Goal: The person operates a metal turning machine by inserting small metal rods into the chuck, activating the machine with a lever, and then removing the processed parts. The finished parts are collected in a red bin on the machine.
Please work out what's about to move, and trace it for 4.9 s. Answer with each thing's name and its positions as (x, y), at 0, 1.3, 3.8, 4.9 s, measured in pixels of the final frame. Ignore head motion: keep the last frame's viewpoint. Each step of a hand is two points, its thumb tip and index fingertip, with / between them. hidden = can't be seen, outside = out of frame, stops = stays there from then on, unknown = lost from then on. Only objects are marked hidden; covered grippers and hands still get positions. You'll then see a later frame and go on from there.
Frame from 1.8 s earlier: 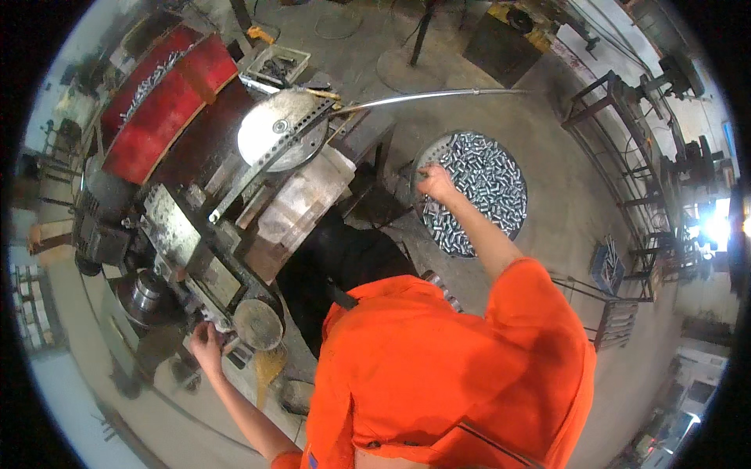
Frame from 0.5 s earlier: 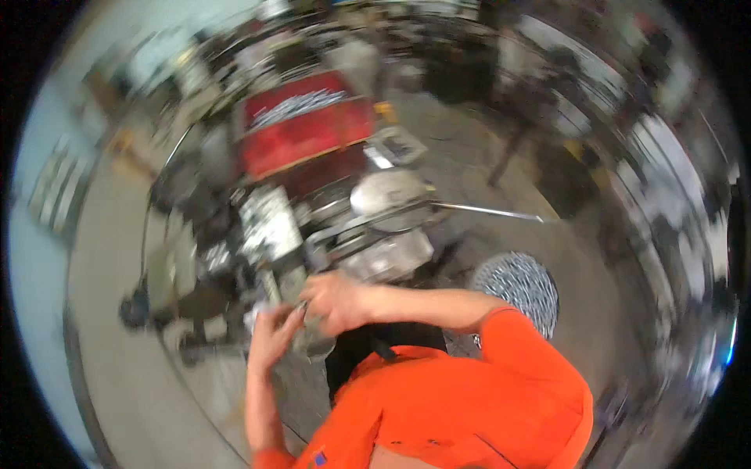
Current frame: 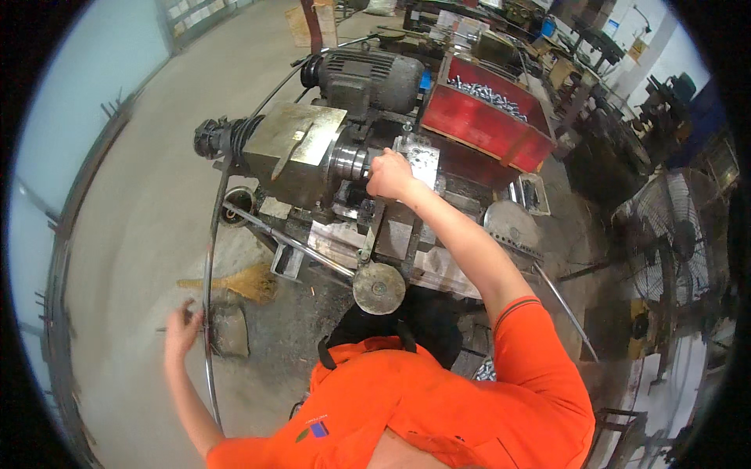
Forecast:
left hand: (198, 314)/(193, 303) (279, 272)/(272, 262) (283, 260)/(272, 259) (290, 266)/(280, 262)
right hand: (377, 185)/(378, 178) (500, 250)/(499, 234) (558, 456)/(546, 415) (666, 325)/(672, 221)

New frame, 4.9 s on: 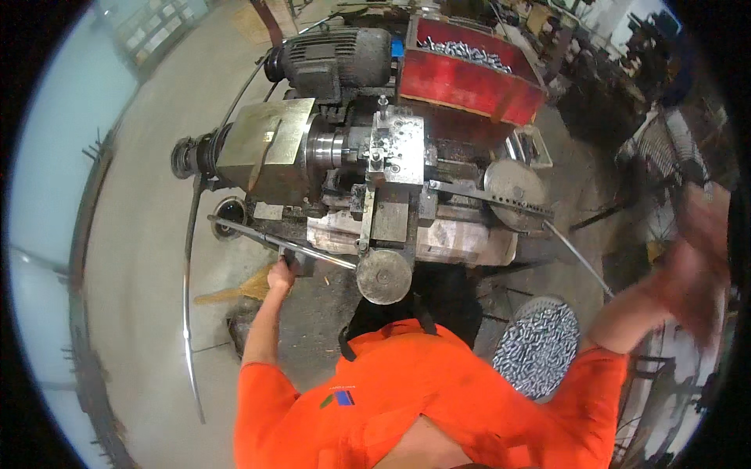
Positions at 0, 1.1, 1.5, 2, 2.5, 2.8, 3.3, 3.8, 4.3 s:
long curved chuck lever: (188, 287) (176, 291) (207, 273) (222, 241) stops
small metal rod: hidden hidden hidden hidden hidden hidden (530, 307) (431, 246) (413, 240)
left hand: (293, 265)/(282, 263) (186, 314)/(183, 319) (227, 327)/(219, 331) (301, 240)/(296, 223) (302, 228)/(303, 221) (302, 226)/(300, 222) (304, 228)/(302, 223) (431, 245)/(420, 245) (406, 243)/(397, 252)
right hand: (692, 302)/(696, 182) (350, 163)/(354, 154) (367, 152)/(371, 141) (514, 151)/(507, 126) (539, 324)/(542, 323) (526, 325)/(530, 318) (526, 312)/(531, 304) (448, 290)/(440, 262) (420, 281)/(405, 260)

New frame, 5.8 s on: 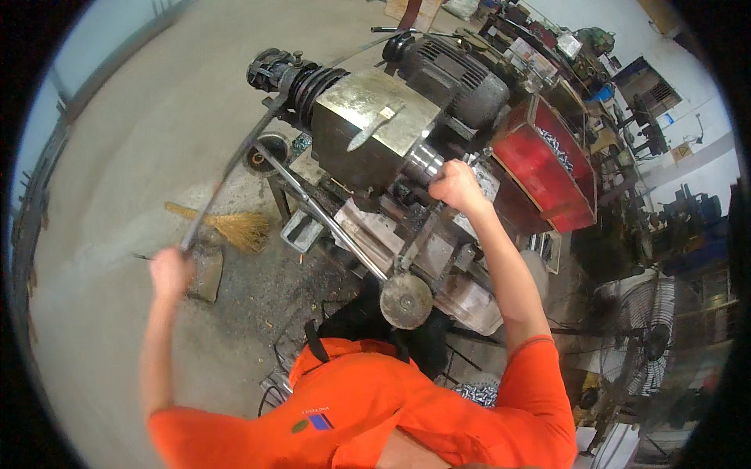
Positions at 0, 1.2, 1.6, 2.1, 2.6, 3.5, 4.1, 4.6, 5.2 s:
long curved chuck lever: (215, 193) (193, 196) (193, 196) (193, 196) (193, 196) (193, 196) (193, 196) (224, 198) (253, 177)
steel feed lever on large disc: hidden (543, 363) (518, 373) (491, 370) (514, 371) (550, 368) stops
steel cross-slide lever on small disc: (320, 212) (320, 212) (301, 207) (303, 205) (294, 205) (310, 212) stops
small black switch handle: hidden (276, 220) hidden hidden hidden (294, 233) hidden hidden hidden
small metal rod: (441, 174) (447, 180) (447, 180) (447, 180) (447, 180) (447, 180) (447, 180) (426, 168) hidden
left hand: (179, 252)/(172, 250) (269, 221)/(265, 212) (285, 169)/(281, 176) (291, 171)/(290, 180) (287, 171)/(284, 182) (302, 233)/(288, 231) (257, 204)/(253, 194) (211, 229)/(197, 242) (327, 217)/(324, 202)
right hand: (440, 185)/(442, 183) (533, 359)/(544, 349) (509, 394)/(516, 391) (461, 400)/(464, 394) (504, 395)/(517, 389) (468, 368)/(485, 353) (483, 230)/(485, 209) (426, 186)/(431, 179) (551, 232)/(561, 205)

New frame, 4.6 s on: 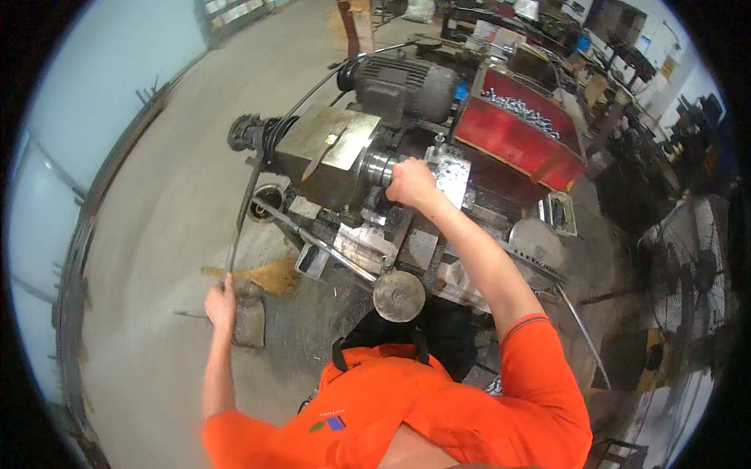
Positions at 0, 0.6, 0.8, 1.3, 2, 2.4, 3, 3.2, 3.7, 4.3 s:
long curved chuck lever: (235, 246) (247, 223) (247, 223) (247, 223) (247, 223) (247, 223) (247, 223) (247, 223) (232, 268) (195, 238)
small metal rod: hidden hidden hidden (514, 378) (519, 349) (455, 282) (430, 260) (406, 216) (404, 175) (416, 175)
left hand: (231, 274)/(224, 288) (314, 240)/(309, 229) (345, 236)/(340, 228) (342, 229)/(336, 226) (367, 234)/(365, 232) (458, 284)/(450, 295) (424, 258)/(415, 271) (356, 230)/(352, 235) (235, 299)/(232, 299) (177, 265)/(175, 262)
right hand: (398, 190)/(402, 183) (525, 189)/(526, 159) (559, 288)/(564, 269) (508, 390)/(510, 380) (514, 371)/(517, 354) (465, 322)/(460, 293) (433, 289)/(420, 270) (417, 243)/(410, 226) (402, 188)/(399, 183) (408, 183)/(407, 180)

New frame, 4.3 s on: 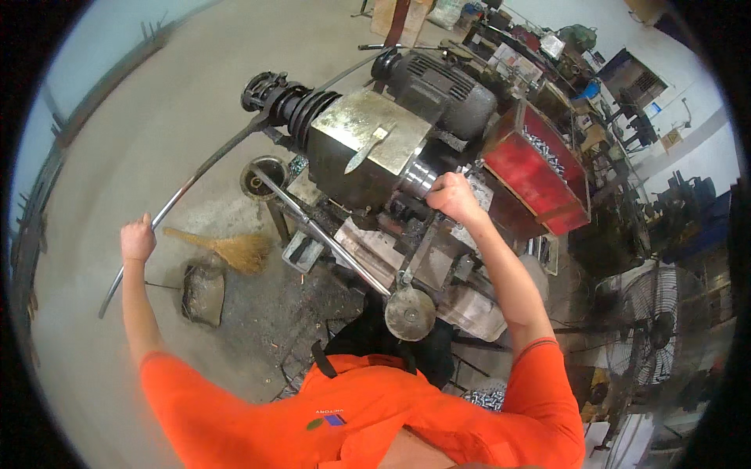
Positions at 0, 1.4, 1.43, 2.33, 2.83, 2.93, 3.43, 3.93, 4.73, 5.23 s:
long curved chuck lever: (174, 200) (187, 215) (187, 215) (187, 215) (187, 215) (187, 215) (187, 215) (193, 210) (228, 212) (251, 192)
steel feed lever on large disc: hidden (502, 377) (499, 378) (539, 364) (554, 365) stops
steel cross-slide lever on small disc: (320, 231) (304, 230) (306, 230) (304, 231) (314, 236) stops
metal tool carriage block: (475, 197) (453, 200) (457, 202) (458, 203) (470, 204) stops
small metal rod: (435, 188) (415, 186) (415, 186) (415, 186) (415, 186) (415, 186) (415, 186) (415, 185) (416, 191) hidden
left hand: (146, 227)/(145, 223) (283, 191)/(280, 205) (283, 191)/(280, 206) (281, 190)/(279, 207) (290, 245)/(275, 237) (297, 247)/(280, 244) (286, 256)/(276, 247) (177, 219)/(171, 223) (226, 250)/(209, 247) (267, 241)/(260, 219)
right hand: (433, 197)/(430, 192) (485, 401)/(493, 398) (481, 401)/(487, 398) (533, 378)/(546, 372) (473, 381)/(488, 368) (466, 380)/(476, 369) (516, 308)/(522, 293) (421, 204)/(424, 198) (432, 203)/(437, 195) (508, 250)/(514, 224)

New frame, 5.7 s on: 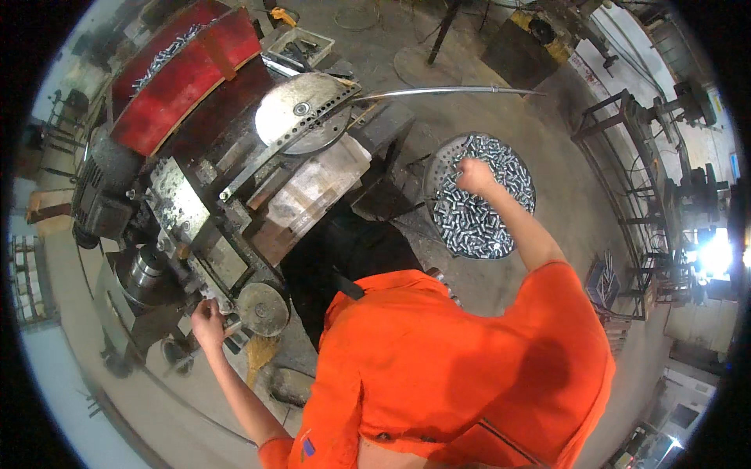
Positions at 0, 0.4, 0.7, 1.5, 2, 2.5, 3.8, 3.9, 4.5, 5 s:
long curved chuck lever: (176, 396) (176, 396) (176, 396) (176, 396) (176, 396) (220, 415) (202, 433) stops
steel feed lever on large disc: (452, 89) (452, 89) (452, 89) (452, 89) (452, 89) hidden (455, 89) (450, 88) (429, 165) (412, 179)
steel cross-slide lever on small disc: (229, 331) (229, 331) (229, 331) (229, 331) (229, 331) (229, 331) (229, 331) (229, 331) (208, 349) (206, 347)
small metal rod: hidden (437, 192) (434, 187) (230, 263) (161, 248) (164, 236) stops
left hand: (214, 302)/(214, 305) (205, 305)/(204, 308) (204, 308)/(206, 307) (224, 272)/(239, 272) (166, 361)/(165, 352) (251, 426)/(248, 430) (220, 356)/(218, 354) (226, 354)/(222, 353) (185, 350)/(193, 345) (185, 348)/(196, 348)
right hand: (458, 181)/(455, 171) (447, 208)/(439, 200) (439, 198)/(429, 187) (260, 286)/(237, 289) (181, 259)/(171, 254) (173, 245)/(170, 241) (388, 113)/(377, 100) (431, 100)/(424, 84) (449, 198)/(450, 186) (436, 220)/(431, 207)

